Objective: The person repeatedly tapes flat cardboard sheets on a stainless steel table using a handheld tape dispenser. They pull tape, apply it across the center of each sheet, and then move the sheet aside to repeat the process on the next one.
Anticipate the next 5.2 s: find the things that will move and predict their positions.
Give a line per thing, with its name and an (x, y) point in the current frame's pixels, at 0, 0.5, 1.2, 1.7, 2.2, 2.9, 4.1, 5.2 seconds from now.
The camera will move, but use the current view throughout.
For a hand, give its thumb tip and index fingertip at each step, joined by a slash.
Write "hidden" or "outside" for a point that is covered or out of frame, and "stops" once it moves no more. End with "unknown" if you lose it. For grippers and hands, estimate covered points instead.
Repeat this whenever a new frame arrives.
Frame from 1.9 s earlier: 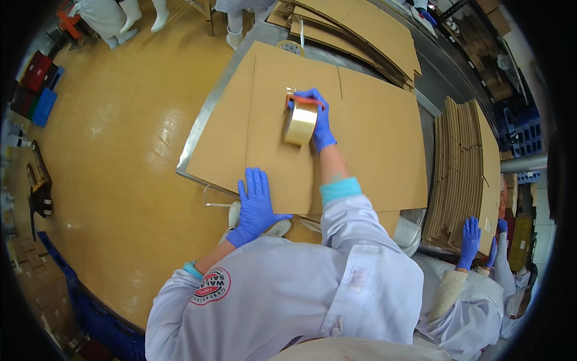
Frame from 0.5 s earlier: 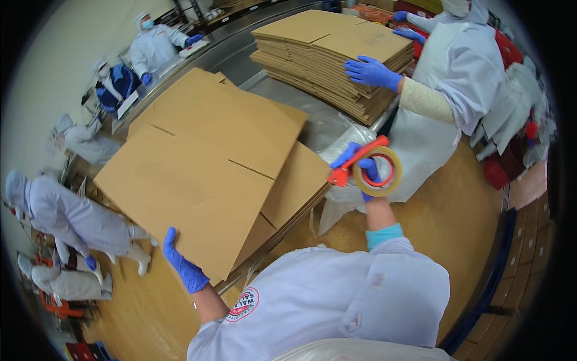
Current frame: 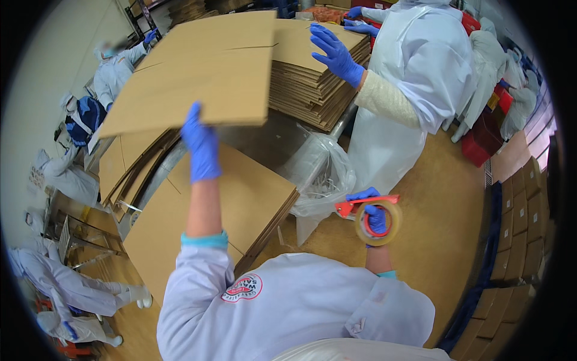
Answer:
red tape dispenser with clear tape roll: (375, 218) (283, 197) (232, 191) (206, 154) (223, 179) (261, 189) (190, 256) (198, 276)
flat cardboard sheet: (198, 72) (250, 52) stops
flat cardboard sheet: (227, 208) (227, 208) (227, 208) (227, 208) (227, 208) (227, 208) (201, 239) (190, 246)
left hand: (200, 102)/(209, 98) (233, 199)/(216, 191) (261, 256)/(227, 247) (258, 255)/(226, 245) (259, 255)/(228, 247) (247, 262)/(225, 245) (206, 318)/(213, 321) (208, 308)/(213, 304)
right hand: (366, 208)/(363, 199) (260, 197)/(259, 186) (218, 181)/(219, 185) (192, 148)/(191, 137) (212, 177)/(212, 173) (249, 190)/(244, 192) (174, 257)/(167, 245) (184, 265)/(188, 272)

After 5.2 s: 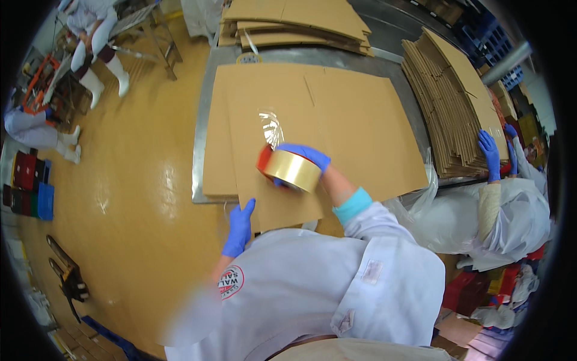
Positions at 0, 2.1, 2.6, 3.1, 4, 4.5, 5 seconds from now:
red tape dispenser with clear tape roll: (288, 169) (362, 111) (374, 186) (370, 111) (377, 152) (445, 226) (412, 209)
flat cardboard sheet: (316, 140) (472, 87) stops
flat cardboard sheet: (218, 149) (218, 149) (218, 149) (218, 149) (218, 149) (353, 133) (341, 107)
left hand: (251, 199)/(253, 197) (336, 200)/(322, 158) (337, 199)/(321, 161) (337, 198)/(322, 158) (332, 196)/(321, 155) (333, 162)/(354, 142) (318, 76)/(318, 26)
right hand: (287, 147)/(282, 155) (357, 95)/(360, 92) (367, 165)/(370, 162) (373, 93)/(373, 91) (383, 135)/(373, 141) (454, 213)/(451, 203) (410, 195)/(409, 186)

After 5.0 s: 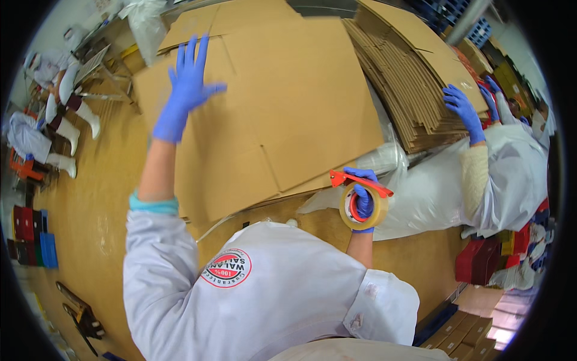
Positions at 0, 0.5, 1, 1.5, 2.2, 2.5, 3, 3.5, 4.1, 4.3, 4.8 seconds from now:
red tape dispenser with clear tape roll: (362, 201) (208, 131) (242, 196) (247, 175) (425, 248) (428, 236) (365, 172) (296, 108) (313, 146) (346, 166) (452, 199)
flat cardboard sheet: (261, 108) (259, 133) (264, 131) (257, 137) outside (360, 8) (439, 51) stops
flat cardboard sheet: (307, 186) (307, 186) (307, 186) (307, 186) (307, 186) (307, 186) (307, 186) (307, 186) (307, 186) (307, 186) (285, 63)
left hand: (222, 86)/(203, 39) (206, 214)/(210, 221) (212, 210)/(224, 212) (203, 207)/(212, 202) (280, 52)/(271, 31) (437, 74)/(431, 69) (303, 162)/(281, 128) (278, 208)/(253, 173) (278, 205)/(254, 169) (259, 205)/(253, 173) (179, 22)/outside
right hand: (355, 185)/(355, 174) (200, 113)/(197, 109) (224, 180)/(227, 174) (238, 161)/(231, 156) (418, 233)/(421, 226) (419, 225)/(420, 218) (346, 163)/(350, 150) (292, 98)/(292, 98) (312, 138)/(306, 144) (339, 168)/(334, 160) (449, 199)/(446, 178)

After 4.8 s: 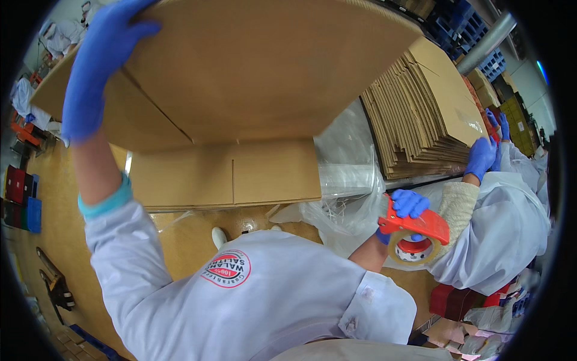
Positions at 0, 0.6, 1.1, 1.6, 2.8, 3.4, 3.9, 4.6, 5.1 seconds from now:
red tape dispenser with clear tape roll: (415, 239) (204, 164) (179, 151) (180, 177) (374, 272) (331, 193) (272, 121) (273, 160) (383, 236)
flat cardboard sheet: (234, 72) (213, 151) (177, 153) (177, 153) outside (440, 75) stops
flat cardboard sheet: (230, 173) (230, 173) (230, 173) (230, 173) (230, 173) (230, 173) (230, 173) (230, 173) (215, 131)
left hand: (144, 30)/(162, 0) (163, 209)/(148, 184) (178, 231)/(159, 200) (176, 223)/(158, 194) (289, 6)/(298, 6) (296, 158)/(282, 131) (253, 214)/(234, 173) (251, 210)/(238, 169) (208, 161)/(225, 139)
right hand: (411, 239)/(412, 214) (191, 151)/(195, 139) (176, 134)/(178, 134) (175, 159)/(171, 167) (374, 259)/(371, 250) (316, 179)/(323, 169) (273, 100)/(270, 102) (273, 144)/(266, 154) (394, 220)/(399, 208)

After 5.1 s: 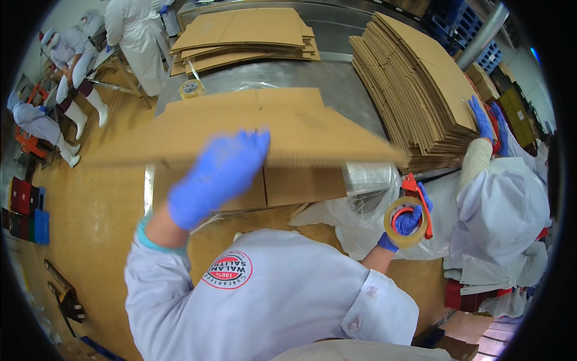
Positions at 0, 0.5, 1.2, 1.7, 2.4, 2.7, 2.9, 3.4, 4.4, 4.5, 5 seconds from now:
red tape dispenser with clear tape roll: (408, 218) (371, 222) (226, 139) (239, 199) (345, 205) (395, 229) (403, 245) (391, 257) (291, 126) (289, 126) (307, 150)
flat cardboard sheet: (252, 131) (258, 124) (246, 144) (246, 144) (265, 144) (237, 101) (231, 1) (394, 28) (430, 59) stops
left hand: (247, 159)/(265, 137) (233, 126)/(227, 82) (235, 225)/(210, 195) (235, 222)/(210, 192) (198, 157)/(204, 161) (125, 143)/(132, 126) (98, 78)/(111, 56) (409, 45)/(403, 36) (273, 215)/(256, 177) stops
right hand: (417, 201)/(418, 190) (373, 203)/(378, 196) (219, 121)/(218, 120) (230, 182)/(230, 180) (331, 186)/(324, 181) (387, 207)/(382, 199) (401, 225)/(398, 218) (393, 244)/(392, 240) (285, 110)/(287, 104) (288, 107)/(286, 108) (293, 140)/(299, 129)

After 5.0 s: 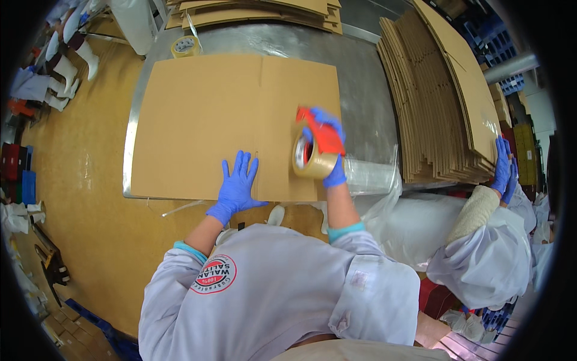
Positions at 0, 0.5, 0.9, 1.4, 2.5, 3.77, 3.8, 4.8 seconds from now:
red tape dispenser with clear tape roll: (316, 147) (303, 107) (310, 180) (359, 216) (299, 209) (236, 170) (248, 170) (384, 228)
left hand: (265, 201)/(254, 159) (265, 205)/(253, 162) (266, 202)/(255, 160) (238, 192)/(252, 167) (195, 182)/(171, 142) (210, 194)/(183, 160) (204, 184)/(180, 158) unknown
right hand: (303, 132)/(313, 121) (296, 95)/(301, 91) (305, 158)/(302, 159) (348, 209)/(346, 201) (286, 191)/(294, 180) (224, 164)/(220, 161) (235, 167)/(231, 162) (386, 217)/(390, 212)

